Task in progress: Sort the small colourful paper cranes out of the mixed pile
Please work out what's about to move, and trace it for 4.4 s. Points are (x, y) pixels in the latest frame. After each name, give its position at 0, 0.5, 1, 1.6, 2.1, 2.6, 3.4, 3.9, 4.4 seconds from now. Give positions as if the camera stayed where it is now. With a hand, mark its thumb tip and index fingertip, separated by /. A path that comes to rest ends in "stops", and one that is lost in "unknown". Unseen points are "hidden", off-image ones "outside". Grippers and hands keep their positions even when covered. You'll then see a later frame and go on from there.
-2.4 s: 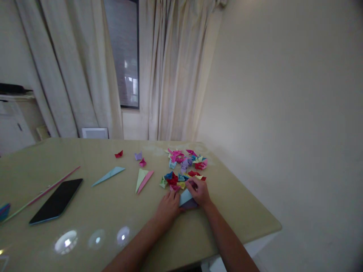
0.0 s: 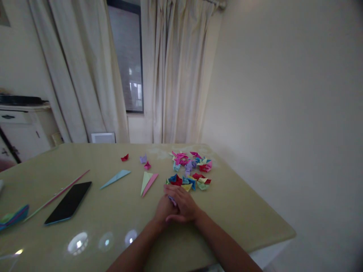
stack of folded paper planes: (172, 201) (180, 202) (189, 196) (176, 212) (176, 209) (180, 207) (171, 210) (174, 209) (179, 209)
light blue paper plane: (117, 178) (117, 178) (117, 178) (117, 178) (117, 178) (117, 178) (124, 179) (164, 185) (180, 200)
green and pink paper planes: (149, 182) (149, 182) (149, 182) (149, 178) (147, 177) (181, 189) (173, 207) (175, 206) hidden
left hand: (177, 204)/(180, 199) (181, 207)/(182, 209) (183, 200)/(186, 197) (160, 181)/(160, 188) (139, 185)/(144, 183) (177, 195)/(179, 189) (117, 184)/(117, 186) (154, 185)/(155, 186) (174, 217)/(177, 198)
right hand: (168, 221)/(165, 190) (170, 209)/(173, 198) (188, 186)/(190, 188) (176, 206)/(181, 205) (177, 204)/(180, 201) (186, 184)/(185, 188) (178, 204)/(178, 196) (180, 193)/(179, 187) (181, 193)/(188, 200)

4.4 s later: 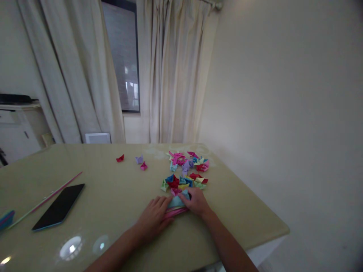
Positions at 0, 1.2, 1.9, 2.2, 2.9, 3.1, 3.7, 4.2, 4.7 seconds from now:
stack of folded paper planes: (176, 210) (174, 214) (169, 215) (170, 211) (171, 214) (170, 214) (169, 215) (170, 208) (171, 209)
light blue paper plane: (177, 202) (174, 212) (169, 213) (171, 209) (171, 212) (170, 212) (169, 213) (170, 208) hidden
left hand: (171, 218)/(174, 199) (164, 213)/(169, 210) (158, 212)/(164, 212) (157, 210)/(163, 208) (166, 220)/(163, 214) (165, 218)/(163, 214) (164, 220)/(164, 213) (158, 214)/(163, 208) (165, 213)/(165, 212)
right hand: (178, 194)/(185, 201) (171, 208)/(174, 203) (169, 208)/(173, 206) (169, 208)/(173, 200) (168, 212)/(173, 205) (167, 212)/(172, 205) (167, 213)/(174, 206) (168, 210)/(172, 197) (166, 212)/(170, 204)

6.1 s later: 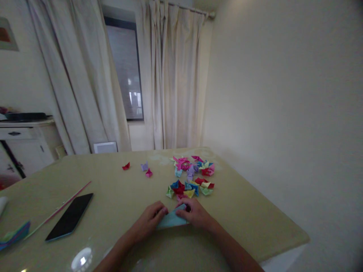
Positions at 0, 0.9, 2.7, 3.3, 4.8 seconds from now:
stack of folded paper planes: (173, 219) (172, 232) stops
light blue paper plane: (173, 219) (172, 230) stops
small red paper boat: (126, 167) (126, 167) hidden (170, 160) (206, 198)
small magenta paper boat: (149, 174) (171, 174) (179, 187) stops
left hand: (166, 207)/(165, 215) (166, 177)/(168, 178) unknown
right hand: (177, 214)/(176, 210) (177, 215)/(177, 212) (189, 144)/(191, 140) (173, 158)/(171, 159) (178, 195)/(186, 207)

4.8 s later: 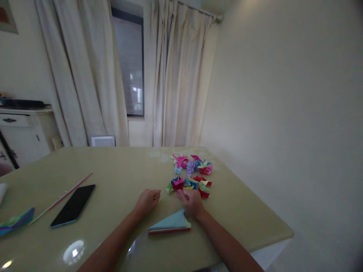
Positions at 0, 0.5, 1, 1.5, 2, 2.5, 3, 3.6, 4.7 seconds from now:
left hand: (160, 193)/(153, 201) (161, 196)/(156, 208) (159, 193)/(162, 184) (159, 197)/(163, 196) (159, 200)/(162, 202) (157, 200)/(158, 204) stops
right hand: (178, 191)/(185, 203) (178, 194)/(183, 204) (176, 192)/(179, 180) (180, 190)/(183, 203) (180, 191)/(184, 205) (180, 191)/(177, 198) (179, 191)/(177, 199) (180, 193)/(178, 193) (177, 198)/(178, 197)

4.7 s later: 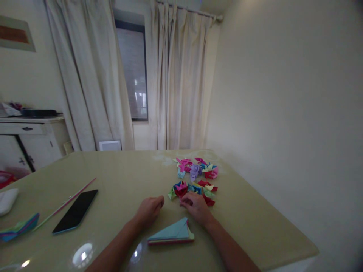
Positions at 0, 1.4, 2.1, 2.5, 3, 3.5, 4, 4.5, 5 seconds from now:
left hand: (159, 204)/(159, 209) (159, 203)/(163, 206) (163, 202)/(164, 202) stops
right hand: (179, 204)/(181, 202) (181, 198)/(179, 194) (180, 200)/(182, 207) stops

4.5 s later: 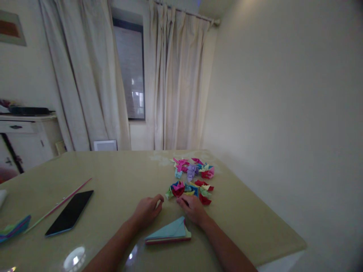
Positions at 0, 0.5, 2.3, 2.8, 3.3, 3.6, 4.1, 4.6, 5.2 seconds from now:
stack of folded paper planes: (171, 233) (171, 233) (206, 205) (205, 207) (200, 182) hidden hidden hidden hidden
magenta paper crane: (196, 161) (196, 161) (196, 161) (196, 161) (196, 161) (196, 161) (196, 161) (196, 161) (184, 157)
pink and green paper pinwheel: (181, 164) (181, 164) (181, 164) (156, 162) (156, 162) (154, 163) (156, 167) (159, 180) (158, 174)
pile of colourful origami: (190, 189) (190, 189) (190, 188) (181, 186) (174, 192) (174, 193) (173, 186) (175, 192) (171, 180)
left hand: (160, 203)/(162, 203) (161, 203)/(163, 202) (203, 209)/(202, 204) (203, 211)/(203, 202) (191, 186)/(198, 177) (175, 172)/(171, 159) (159, 178)/(159, 174) (156, 195)/(161, 183) (157, 210)/(165, 189)
right hand: (177, 199)/(178, 206) (178, 198)/(179, 205) (195, 162)/(199, 159) (167, 173)/(167, 169) (194, 164)/(192, 163) (188, 212)/(187, 186) (192, 186)/(192, 187) (195, 178)/(198, 169) (180, 156)/(183, 152)

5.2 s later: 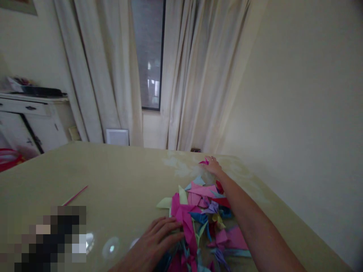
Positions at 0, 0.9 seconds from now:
pink and green paper pinwheel: (180, 212) (194, 242)
pile of colourful origami: (200, 221) (208, 237)
left hand: outside/(188, 235) outside
right hand: (202, 164)/(205, 158) (228, 205)/(230, 190)

